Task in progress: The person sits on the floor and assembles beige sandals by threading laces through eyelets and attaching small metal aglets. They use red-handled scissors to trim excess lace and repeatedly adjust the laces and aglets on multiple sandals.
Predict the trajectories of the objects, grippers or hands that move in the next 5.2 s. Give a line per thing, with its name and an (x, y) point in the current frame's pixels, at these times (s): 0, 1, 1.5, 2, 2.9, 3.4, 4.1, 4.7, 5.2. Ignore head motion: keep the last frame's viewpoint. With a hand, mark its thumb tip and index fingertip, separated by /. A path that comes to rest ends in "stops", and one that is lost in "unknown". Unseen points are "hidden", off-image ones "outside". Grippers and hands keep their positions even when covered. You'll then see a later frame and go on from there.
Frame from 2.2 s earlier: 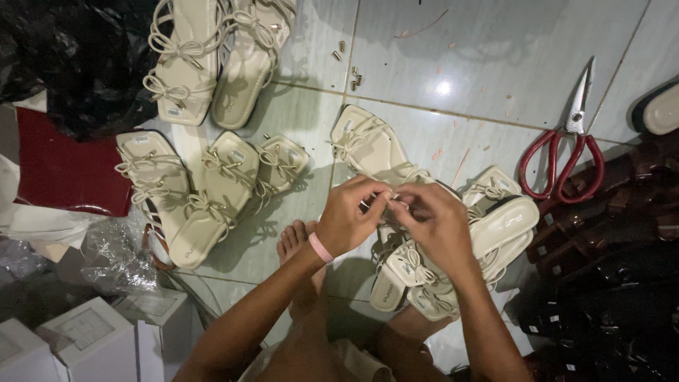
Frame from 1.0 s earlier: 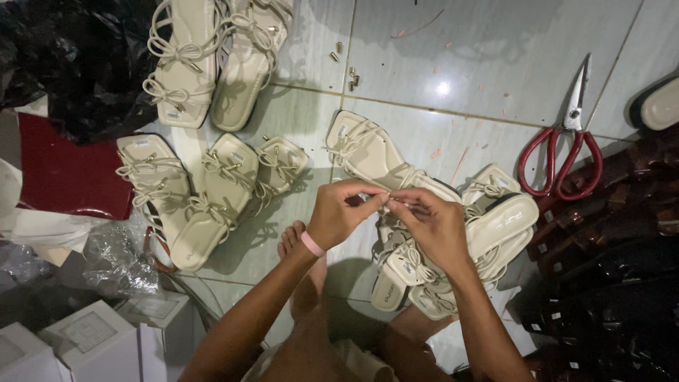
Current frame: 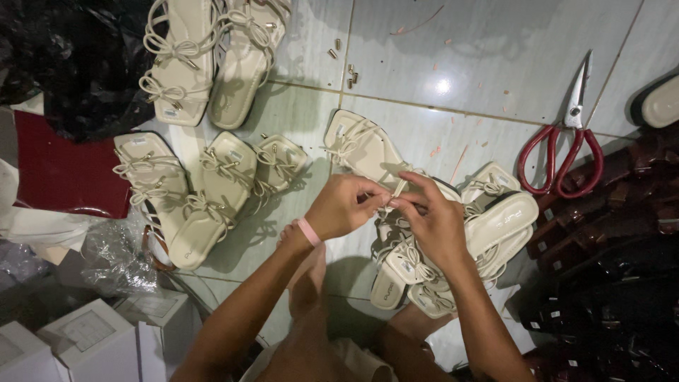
left hand: (386, 200)/(388, 195) (379, 200)/(383, 193) (377, 200)/(382, 192) (372, 201)/(382, 186) (375, 197)/(383, 188) (376, 197)/(384, 188) (372, 189)/(378, 184) (363, 189)/(375, 175) (370, 191)/(373, 189)
right hand: (394, 202)/(402, 173) (388, 203)/(390, 194) (388, 203)/(393, 193) (387, 200)/(392, 190) (387, 202)/(394, 189) (386, 201)/(394, 189) (388, 200)/(393, 192) stops

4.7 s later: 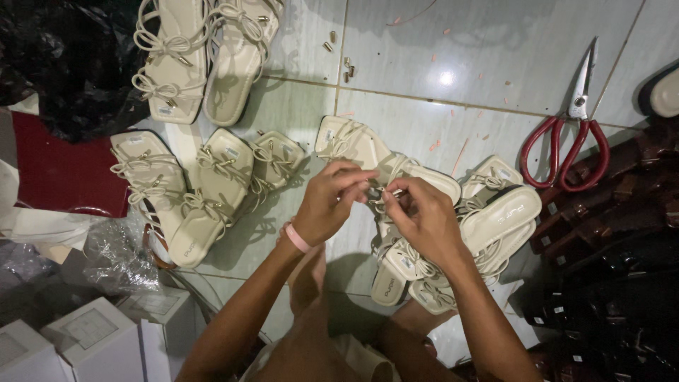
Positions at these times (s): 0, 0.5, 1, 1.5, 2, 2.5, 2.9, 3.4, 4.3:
left hand: (361, 185)/(374, 171) (368, 187)/(372, 184) (371, 192)/(374, 188) (375, 195)/(377, 191) (370, 195)/(376, 188) (372, 193)/(379, 178) (373, 192)/(380, 181) (371, 192)/(381, 182) (359, 194)/(366, 188)
right hand: (386, 198)/(390, 188) (383, 202)/(387, 190) (381, 203)/(386, 189) (382, 204)/(387, 192) (386, 200)/(389, 189) (383, 203)/(387, 188) (384, 201)/(388, 184) (383, 199)/(386, 184) (372, 206)/(378, 188)

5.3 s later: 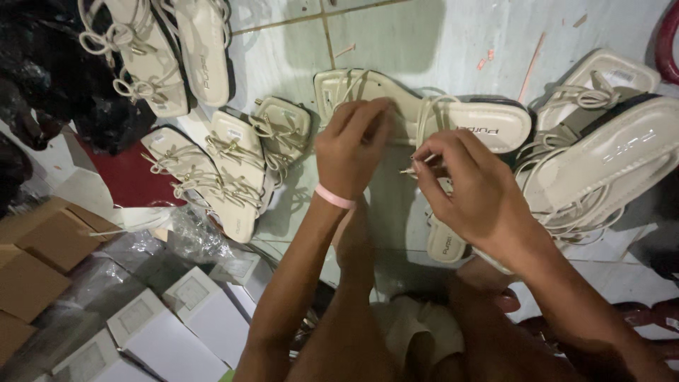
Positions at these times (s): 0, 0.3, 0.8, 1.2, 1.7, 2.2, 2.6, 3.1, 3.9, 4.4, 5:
small metal aglet: hidden hidden (371, 138) (401, 160) (399, 164) (399, 161) (397, 163) (397, 160) (395, 155) stops
left hand: (388, 113)/(385, 99) (380, 115)/(388, 101) (383, 134)/(385, 126) (392, 154)/(394, 152) (392, 163)/(392, 158) (388, 163)/(390, 160) (389, 164)/(389, 157) (388, 166)/(389, 159) (383, 163)/(383, 145) (388, 157)/(391, 145) (389, 157)/(390, 148)
right hand: (421, 169)/(424, 151) (423, 172)/(430, 156) (413, 172)/(414, 158) (414, 179)/(413, 168) (412, 182)/(409, 169) (410, 178)/(407, 162) (409, 173)/(410, 164) (412, 172)/(411, 159) (408, 169)/(410, 159) stops

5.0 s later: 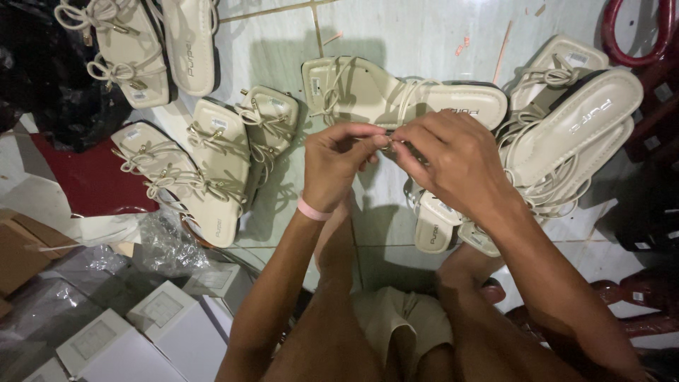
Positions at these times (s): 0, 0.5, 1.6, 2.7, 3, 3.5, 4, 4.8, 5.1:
small metal aglet: (388, 138) (389, 137) (389, 132) (393, 125) (393, 127) (392, 130) (393, 131) (396, 129) (394, 123)
left hand: (379, 141)/(380, 132) (383, 141)/(383, 131) (385, 137)/(387, 124) (392, 143)/(391, 122) (391, 138)/(390, 127) (392, 142)/(393, 132) (392, 142)/(392, 134) (392, 135)/(394, 126) (389, 136)/(392, 124)
right hand: (396, 149)/(400, 138) (400, 146)/(401, 136) (396, 158)/(399, 130) (398, 153)/(416, 96) (397, 154)/(413, 98) (396, 153)/(415, 97) (399, 154)/(415, 99) (400, 155)/(415, 101) (398, 153)/(416, 95)

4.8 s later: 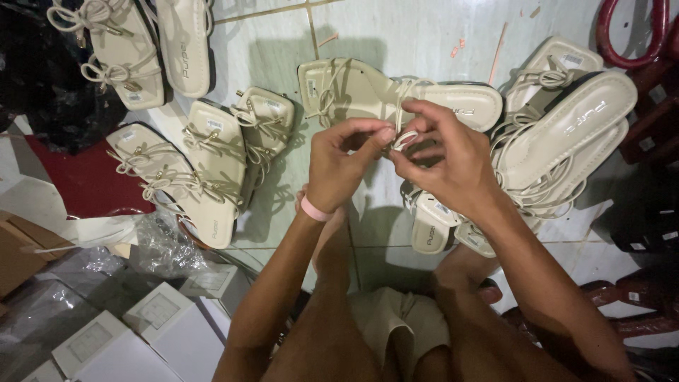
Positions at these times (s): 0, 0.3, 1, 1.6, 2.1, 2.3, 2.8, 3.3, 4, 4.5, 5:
beige lace-up sandal: (397, 101) (397, 100) (395, 93) (314, 94) (344, 136) (356, 148) (351, 152) (358, 150) (337, 147) (331, 148) (326, 149)
left hand: (387, 136)/(389, 128) (385, 138)/(387, 125) (348, 118)/(320, 108) (268, 85)/(256, 68) (307, 114)/(304, 91) (326, 124)/(322, 105) (336, 128)/(329, 98) (363, 104)/(356, 94) (343, 96)/(340, 87) (334, 97)/(329, 86) (324, 91)/(322, 83)
right hand: (395, 156)/(409, 102) (393, 154)/(410, 97) (450, 104)/(461, 68) (446, 123)/(451, 93) (456, 71)/(485, 49) (458, 53)/(468, 41) (472, 43)/(483, 42) (565, 9)/outside (352, 80)/(371, 30) (345, 90)/(356, 35) (337, 92)/(345, 52)

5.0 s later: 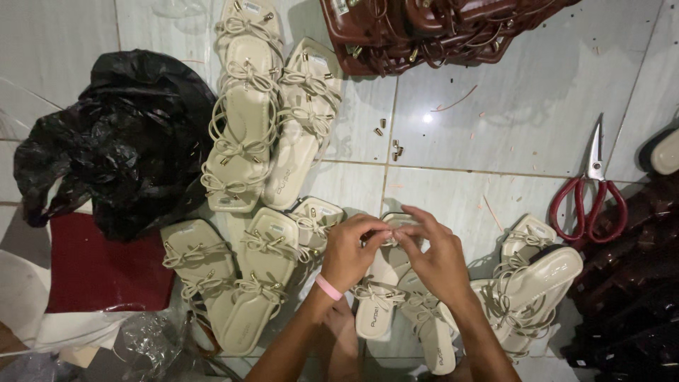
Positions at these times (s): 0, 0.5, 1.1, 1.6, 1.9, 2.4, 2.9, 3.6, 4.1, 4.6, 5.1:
small metal aglet: (378, 132) (378, 132) (378, 132) (376, 131) (375, 147) (377, 224) (381, 230) (380, 232) stops
left hand: (388, 233)/(386, 226) (385, 232)/(385, 228) (382, 210)/(385, 203) (362, 144)/(372, 139) (356, 167)/(373, 150) (373, 224)/(376, 220) (375, 227)/(381, 223) (374, 231)/(378, 223) stops
right hand: (397, 235)/(405, 208) (391, 242)/(393, 232) (391, 239)/(395, 234) (390, 238)/(393, 235) (390, 237)/(393, 235) (389, 238)/(393, 232) (387, 239)/(391, 235) (385, 240)/(389, 234) (384, 240)/(388, 235) (387, 247)/(389, 238) (382, 247)/(386, 238)

